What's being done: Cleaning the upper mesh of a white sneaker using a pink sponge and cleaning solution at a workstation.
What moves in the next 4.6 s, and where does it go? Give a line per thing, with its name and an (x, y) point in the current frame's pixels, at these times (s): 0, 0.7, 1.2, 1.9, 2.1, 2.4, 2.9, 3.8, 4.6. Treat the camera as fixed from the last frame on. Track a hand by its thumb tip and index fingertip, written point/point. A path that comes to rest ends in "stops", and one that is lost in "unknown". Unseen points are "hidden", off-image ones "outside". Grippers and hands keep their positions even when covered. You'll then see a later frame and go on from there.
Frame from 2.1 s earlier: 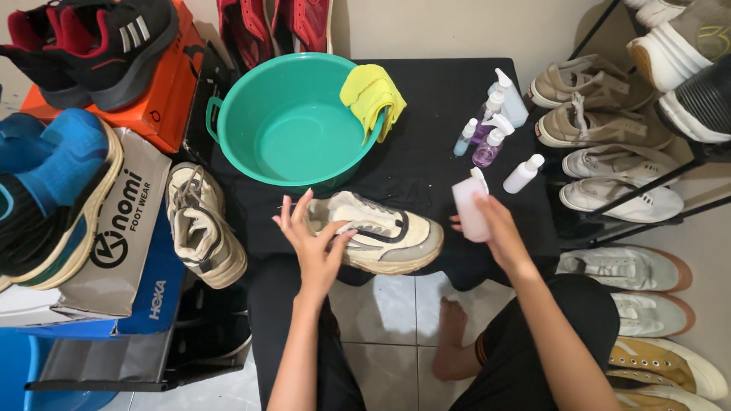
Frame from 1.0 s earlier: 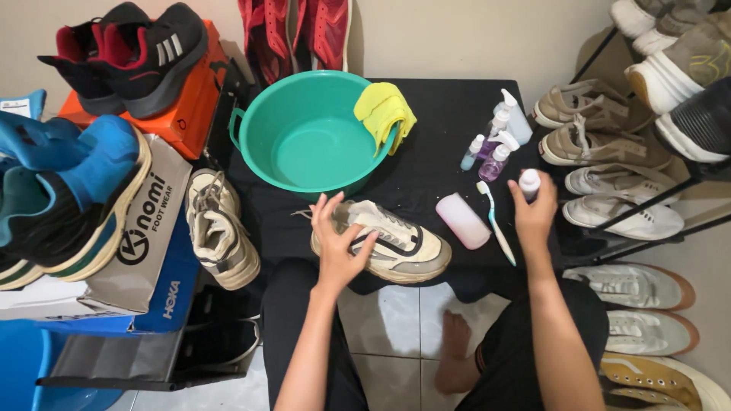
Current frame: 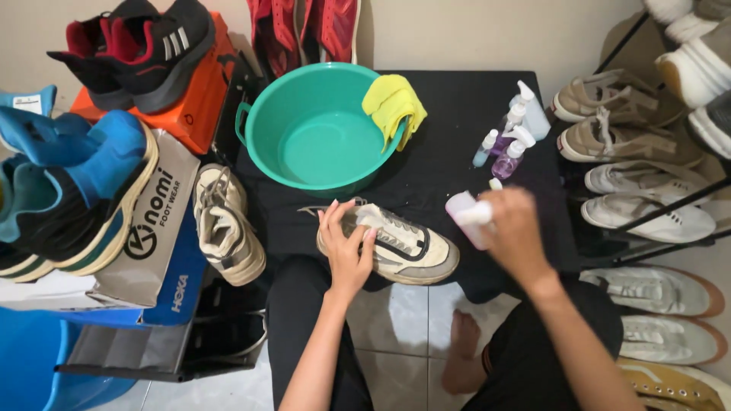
small white bottle: (480, 213) (469, 232) (462, 238) stops
right hand: (473, 215)/(479, 199) (477, 210)/(486, 237) (465, 210)/(487, 241) (466, 210)/(486, 242) (466, 210)/(485, 242) (467, 211)/(485, 242) (453, 226)/(476, 243) (463, 208)/(489, 232) (461, 207)/(491, 237)

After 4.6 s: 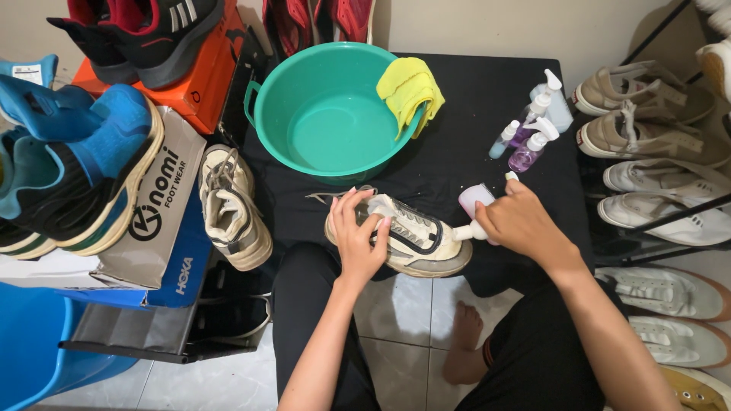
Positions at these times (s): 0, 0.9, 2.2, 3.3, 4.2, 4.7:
pink sponge: (477, 203) (477, 203) (477, 203) (479, 134) (348, 106) (353, 100)
small white bottle: (474, 231) (473, 232) (555, 180) stops
right hand: (476, 203)/(505, 235) (478, 203)/(504, 235) (539, 183)/(556, 162) (457, 141)/(486, 109) (362, 121)/(353, 92) (371, 122)/(366, 89)

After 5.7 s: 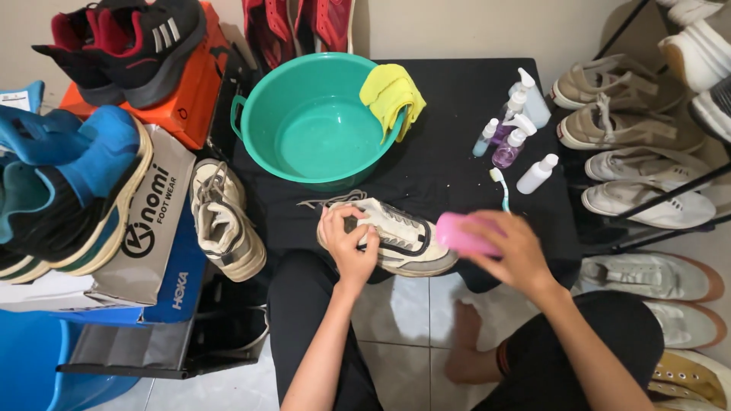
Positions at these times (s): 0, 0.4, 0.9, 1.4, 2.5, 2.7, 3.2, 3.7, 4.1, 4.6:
pink sponge: (467, 234) (461, 239) (462, 232) (467, 220) (471, 232) (466, 247) (472, 241) (467, 244) (463, 239) (459, 247)
right hand: (467, 253)/(466, 226) (460, 255)/(453, 233) (460, 252)/(456, 228) (465, 236)/(458, 212) (470, 250)/(463, 225) (470, 266)/(456, 242) (476, 263)/(468, 238) (470, 261)/(465, 237) (465, 259)/(456, 234) (461, 265)/(450, 243)

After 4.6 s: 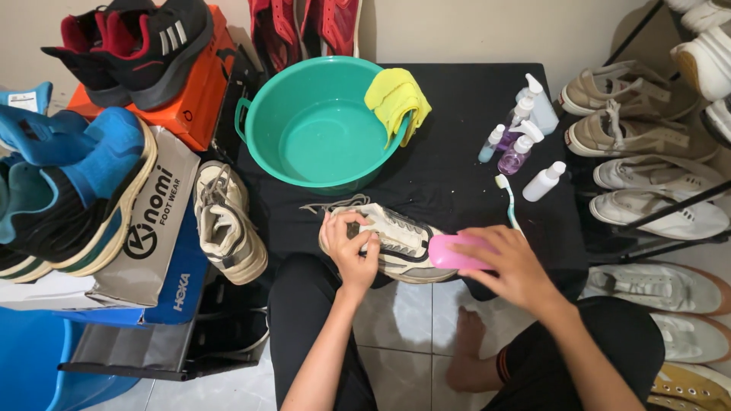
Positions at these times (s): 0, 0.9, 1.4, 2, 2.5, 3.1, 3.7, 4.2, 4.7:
pink sponge: (461, 252) (465, 246) (471, 230) (471, 230) (477, 235) (445, 218) (478, 239) (458, 224) (468, 233)
right hand: (462, 271)/(453, 248) (466, 265)/(456, 241) (471, 252)/(469, 226) (470, 250)/(466, 227) (475, 254)/(468, 229) (440, 234)/(433, 213) (478, 260)/(470, 240) (455, 242)/(448, 220) (466, 254)/(461, 232)

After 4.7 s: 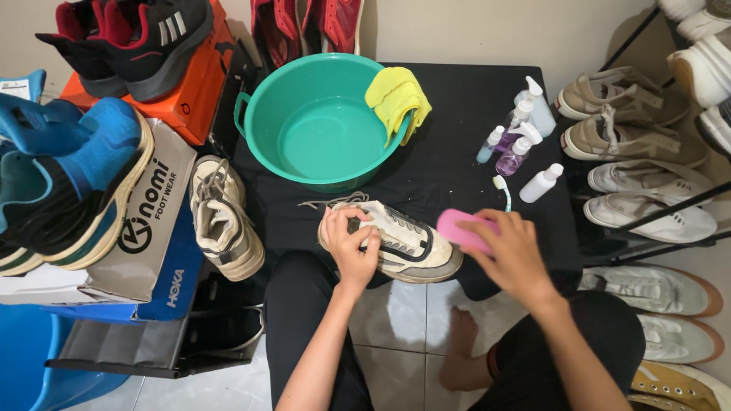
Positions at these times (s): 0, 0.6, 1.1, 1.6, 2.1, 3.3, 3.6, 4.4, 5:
pink sponge: (468, 229) (463, 231) (471, 238) (464, 234) (458, 230) (448, 257) (451, 258) (452, 270) (469, 258)
left hand: (379, 228)/(375, 240) (376, 227)/(373, 241) (377, 226)/(373, 241) (376, 228)/(373, 242) (377, 228)/(373, 242) (375, 221)/(373, 240) (375, 222)/(373, 241) (378, 213)/(377, 228) (378, 215)/(379, 229)
right hand: (466, 251)/(462, 228) (459, 251)/(454, 231) (469, 257)/(460, 237) (459, 252)/(452, 234) (453, 250)/(448, 232) (449, 272)/(436, 263) (453, 276)/(441, 265) (457, 285)/(446, 269) (474, 271)/(464, 262)

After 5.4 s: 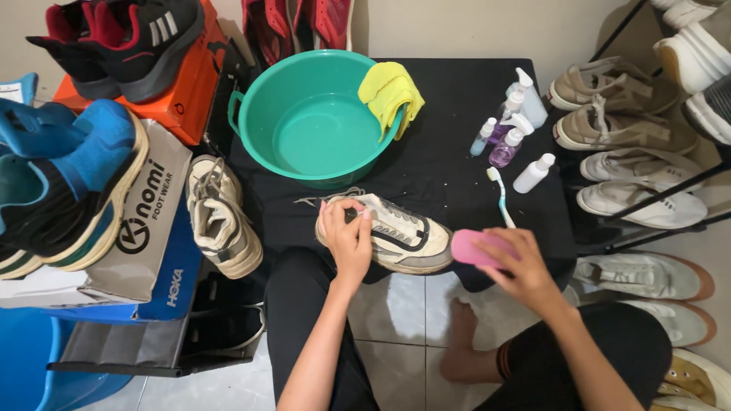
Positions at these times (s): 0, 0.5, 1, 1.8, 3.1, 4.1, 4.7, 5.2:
pink sponge: (483, 249) (480, 260) (488, 247) (488, 251) (498, 242) stops
left hand: (370, 211)/(372, 229) (372, 210)/(372, 231) (372, 210)/(372, 232) (374, 211)/(373, 232) (452, 249)/(448, 238) (463, 263)/(452, 265) (481, 348)/(471, 346) (453, 318)/(455, 337)
right hand: (481, 267)/(474, 246) (474, 279)/(471, 252) (481, 267)/(480, 237) (481, 272)/(480, 242) (491, 261)/(491, 231) stops

